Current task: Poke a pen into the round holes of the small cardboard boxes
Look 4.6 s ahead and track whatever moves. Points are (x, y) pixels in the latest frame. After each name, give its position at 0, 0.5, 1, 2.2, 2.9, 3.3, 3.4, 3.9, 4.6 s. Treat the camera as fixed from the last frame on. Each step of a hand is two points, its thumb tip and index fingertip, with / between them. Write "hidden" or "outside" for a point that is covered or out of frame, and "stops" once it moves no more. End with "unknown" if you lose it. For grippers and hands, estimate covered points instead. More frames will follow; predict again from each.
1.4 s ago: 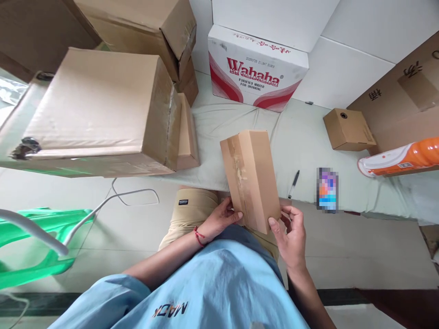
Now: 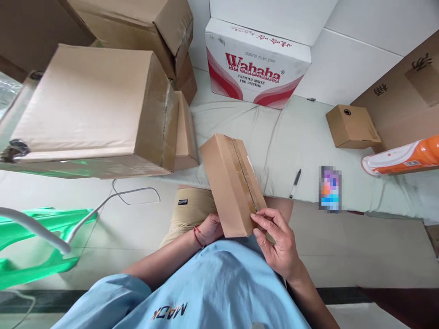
narrow taped cardboard box with black circle: (233, 185) (255, 176) (258, 173) (267, 171) (261, 174) (259, 175) (261, 173) (261, 166) (261, 167)
pen with black grip: (295, 183) (295, 183) (295, 183) (295, 183) (298, 180) (337, 162) (341, 152) (279, 128) (276, 127)
right hand: (256, 231)/(249, 215) (265, 224)/(265, 212) (268, 221)/(264, 212) (277, 207)/(276, 199) (294, 183)/(301, 172) (326, 168)/(323, 160) (334, 151)/(333, 150) (264, 111)/(263, 118) (258, 128)/(256, 131)

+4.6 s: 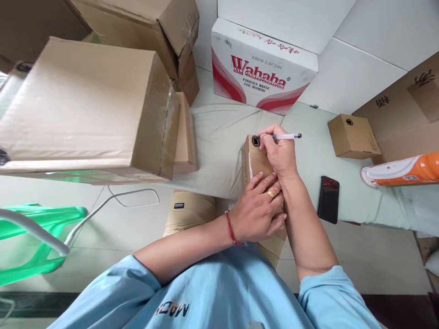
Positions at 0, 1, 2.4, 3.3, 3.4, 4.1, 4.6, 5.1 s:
pen with black grip: (281, 137) (278, 137) (281, 138) (273, 136) (272, 136) (282, 139) (297, 189) (295, 187)
right hand: (263, 137)/(260, 139) (262, 138)/(261, 143) (269, 132)/(270, 143) (265, 132)/(265, 136) (265, 132)/(264, 136) (275, 128)/(274, 127) (297, 182)/(298, 173) (312, 199)/(338, 201)

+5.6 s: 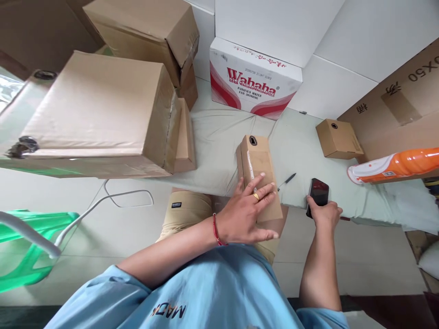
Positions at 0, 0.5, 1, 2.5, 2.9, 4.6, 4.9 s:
narrow taped cardboard box with black circle: (259, 178) (249, 168) (244, 167) (271, 180) (275, 178) (351, 188) (351, 188)
black smartphone: (318, 197) (267, 173) (260, 172) (310, 196) stops
wide cardboard box with black-marked corner hole: (100, 112) (100, 112) (100, 112) (100, 112) (100, 112) (100, 112) (122, 107)
left hand: (277, 238)/(277, 197) (267, 222)/(271, 200) (267, 221)/(271, 198) (288, 223)/(293, 183) (276, 216)/(281, 189) unknown
right hand: (307, 197)/(323, 201) (255, 182)/(276, 171) (246, 179)/(270, 166) (285, 210)/(290, 193) (276, 213)/(289, 190) (237, 182)/(232, 179) (238, 182)/(232, 180)

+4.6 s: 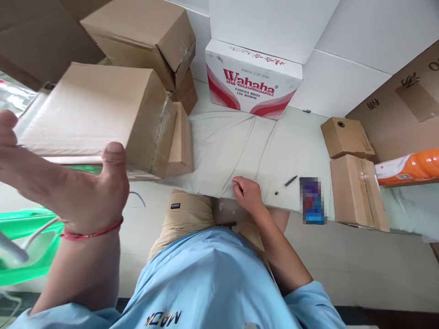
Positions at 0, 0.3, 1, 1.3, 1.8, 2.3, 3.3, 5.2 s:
wide cardboard box with black-marked corner hole: (99, 119) (116, 113) (145, 122) (218, 150) (254, 186) (268, 195) (255, 198) (218, 207)
right hand: (235, 184)/(230, 181) (236, 184)/(231, 182) (232, 166)/(224, 165) (239, 179)/(231, 177) (276, 207)/(272, 199) (288, 210)/(278, 202) (277, 213)/(268, 206) (225, 272)/(222, 243)

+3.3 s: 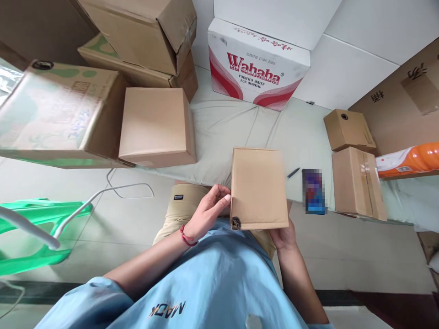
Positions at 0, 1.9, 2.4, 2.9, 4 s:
wide cardboard box with black-marked corner hole: (259, 188) (222, 196) (236, 191) (263, 183) (253, 165)
left hand: (232, 195)/(231, 198) (220, 195)/(238, 205) (223, 195)/(237, 208) (225, 190)/(231, 205) unknown
right hand: (280, 203)/(271, 197) (233, 257)/(232, 229) (260, 243)/(262, 202) (312, 207)/(303, 180) (271, 201)/(267, 195)

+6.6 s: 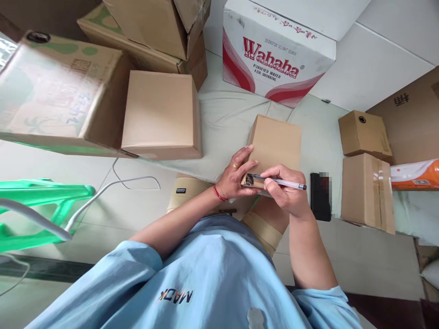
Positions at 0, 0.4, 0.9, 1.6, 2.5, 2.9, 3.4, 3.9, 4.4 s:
right hand: (267, 180)/(262, 181) (267, 180)/(263, 183) (266, 181)/(262, 183) (269, 182)/(266, 187) (270, 179)/(266, 183) (271, 181)/(268, 187) stops

